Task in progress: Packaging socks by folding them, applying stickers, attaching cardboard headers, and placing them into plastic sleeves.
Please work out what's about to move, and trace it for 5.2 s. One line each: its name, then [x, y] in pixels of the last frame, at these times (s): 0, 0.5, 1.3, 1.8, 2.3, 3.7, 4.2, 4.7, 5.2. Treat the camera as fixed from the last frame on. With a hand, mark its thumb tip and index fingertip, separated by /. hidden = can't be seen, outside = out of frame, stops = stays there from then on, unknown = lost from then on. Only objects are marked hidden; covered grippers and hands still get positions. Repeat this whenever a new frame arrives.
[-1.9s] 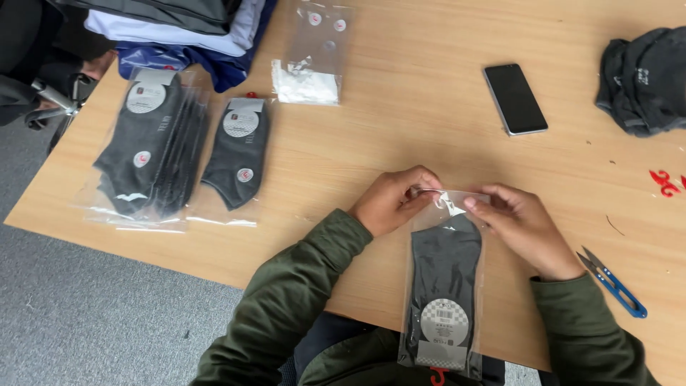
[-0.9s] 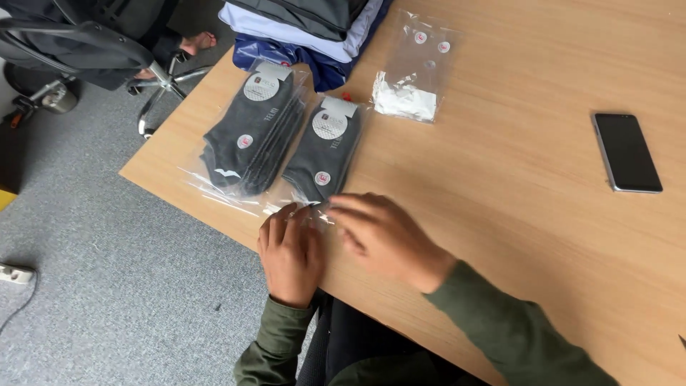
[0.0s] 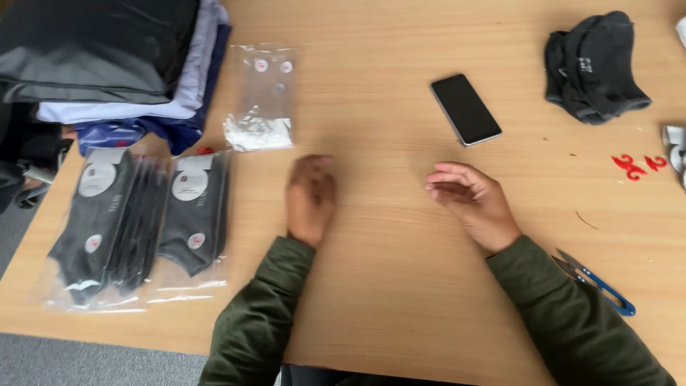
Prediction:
left hand: [325, 172]/[329, 176] [397, 210]/[397, 205] [398, 214]/[399, 212] [390, 205]/[391, 203] [391, 205]/[391, 206] [392, 210]/[393, 206] [366, 199]/[371, 193] [286, 172]/[293, 161] [286, 180]/[292, 174]
right hand: [432, 198]/[438, 165] [407, 219]/[408, 183] [406, 225]/[406, 204] [413, 215]/[409, 210] [414, 216]/[413, 216] [410, 211]/[410, 216] [425, 204]/[422, 194] [600, 151]/[592, 149] [634, 114]/[643, 100]

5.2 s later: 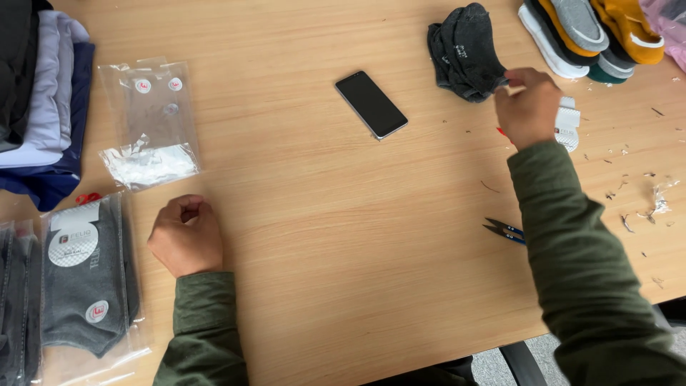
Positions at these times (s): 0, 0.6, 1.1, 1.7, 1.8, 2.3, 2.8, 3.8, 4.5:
dark grey ankle sock: [476, 49] [492, 34] [380, 50] [345, 230] [349, 232] [336, 249] [342, 257] outside [409, 357]
left hand: [197, 209]/[202, 201] [184, 208]/[188, 197] [191, 203]/[193, 189] [305, 226]/[303, 202] [306, 227]/[304, 205] [351, 308]/[347, 292] [319, 321]/[317, 310] outside [345, 339]/[361, 325]
right hand: [502, 88]/[506, 75] [519, 34]/[517, 37] [400, 9]/outside [402, 243]/[394, 221] [392, 232]/[390, 208] [374, 293]/[369, 278] [379, 307]/[377, 305] [420, 343]/[389, 366] unknown

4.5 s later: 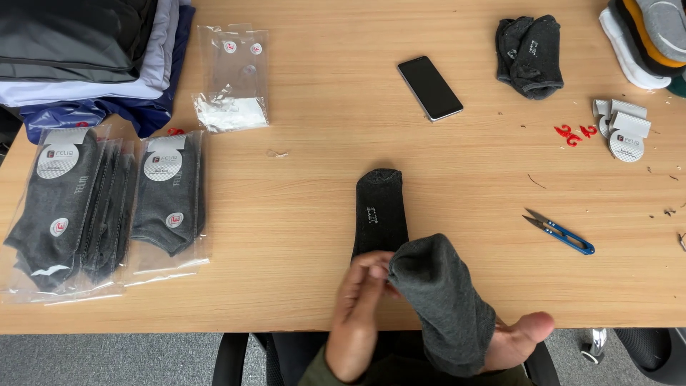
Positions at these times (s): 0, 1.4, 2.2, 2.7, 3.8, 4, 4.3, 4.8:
dark grey ankle sock: [445, 300] [396, 294] [398, 279] [390, 272] [504, 203] [544, 170] [482, 211] [479, 218]
dark grey ankle sock: [381, 214] [381, 214] [381, 214] [381, 214] [381, 214] [389, 233] [374, 239] [381, 269]
left hand: [388, 276]/[403, 268] [317, 257]/[331, 264] [340, 253]/[334, 245] [339, 246]/[333, 233] [374, 290]/[376, 265] [374, 296]/[369, 273] [357, 293]/[356, 283] [373, 302]/[372, 310]

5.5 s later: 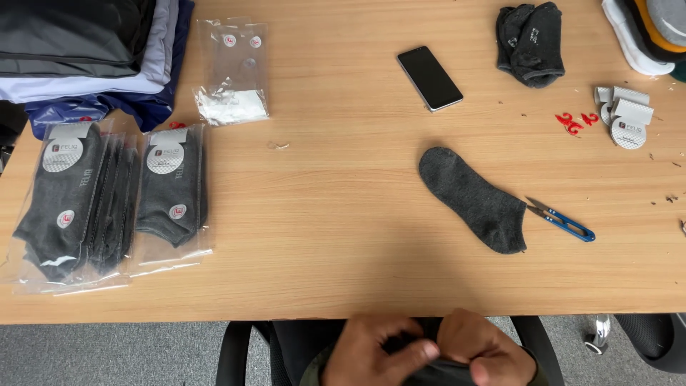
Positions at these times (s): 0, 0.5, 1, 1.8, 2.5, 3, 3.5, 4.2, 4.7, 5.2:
dark grey ankle sock: [429, 370] [447, 377] [455, 354] [426, 306] [444, 302] [443, 306] [394, 276] [390, 260] [384, 251] [374, 245]
left hand: [429, 339]/[413, 337] [443, 331]/[425, 345] [443, 288]/[415, 318] [384, 265]/[391, 281] [392, 281]/[406, 268] [392, 285]/[399, 282] [325, 239]/[332, 258] [341, 234]/[339, 227] [338, 228]/[334, 222] [323, 225]/[322, 218]
right hand: [467, 358]/[479, 358] outside/[491, 376] [515, 379]/[480, 378] [451, 284]/[413, 277] [505, 290]/[428, 267] [531, 313]/[483, 255] [459, 286]/[436, 281] [437, 258]/[443, 258] [434, 247]/[447, 261] [441, 262]/[431, 259]

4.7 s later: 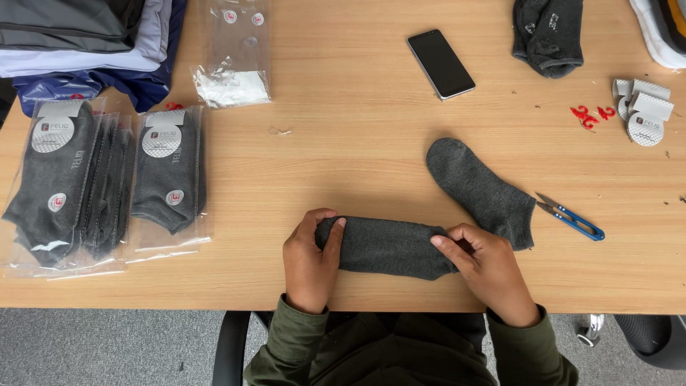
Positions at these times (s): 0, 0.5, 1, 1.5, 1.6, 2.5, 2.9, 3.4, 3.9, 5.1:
dark grey ankle sock: [386, 247] [377, 240] [381, 245] [386, 249] [386, 250] [372, 227] [372, 224] [363, 215] [386, 225] [414, 351]
left hand: [339, 221]/[335, 214] [324, 217]/[323, 210] [331, 220]/[327, 209] [344, 247]/[343, 230] [342, 248]/[342, 229] [341, 230]/[325, 210] [393, 262]/[377, 265] [386, 272]/[384, 263] [372, 279]/[373, 274] [423, 290]/[398, 290]
right hand: [437, 243]/[450, 257] [444, 258]/[434, 256] [453, 245]/[438, 236] [443, 246]/[449, 245] [444, 248]/[452, 235] [486, 223]/[492, 213] [428, 255]/[428, 224] [394, 268]/[388, 246] [415, 271]/[405, 260] [436, 343]/[393, 318]

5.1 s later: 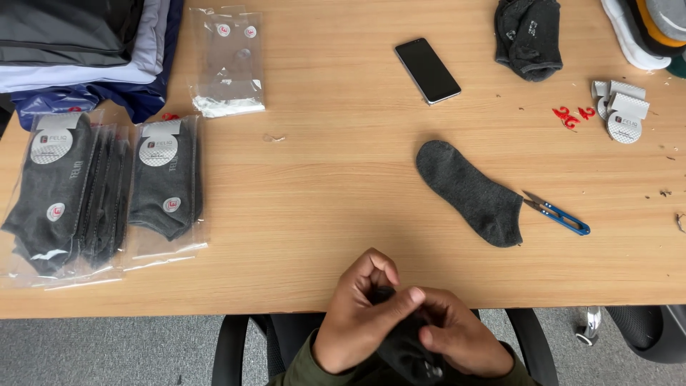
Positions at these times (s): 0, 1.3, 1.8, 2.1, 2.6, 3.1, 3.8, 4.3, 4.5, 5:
dark grey ankle sock: [407, 345] [447, 297] [445, 310] [439, 317] [421, 298] [413, 296] [392, 295] [381, 279] [381, 278] [391, 287]
left hand: [415, 285]/[391, 287] [412, 295]/[411, 287] [400, 296]/[408, 291] [398, 311]/[412, 280] [363, 279]/[369, 269] [344, 261]/[352, 259] [390, 286]/[383, 272] [355, 268]/[353, 255] [365, 267]/[358, 265] [376, 282]/[370, 264]
right hand: [428, 335]/[388, 315] [484, 281]/[443, 269] [504, 286]/[438, 258] [515, 300]/[445, 254] [477, 283]/[442, 252] [467, 276]/[417, 268] [403, 290]/[398, 279] [438, 271]/[436, 266] [425, 272]/[423, 234] [435, 256]/[445, 291]

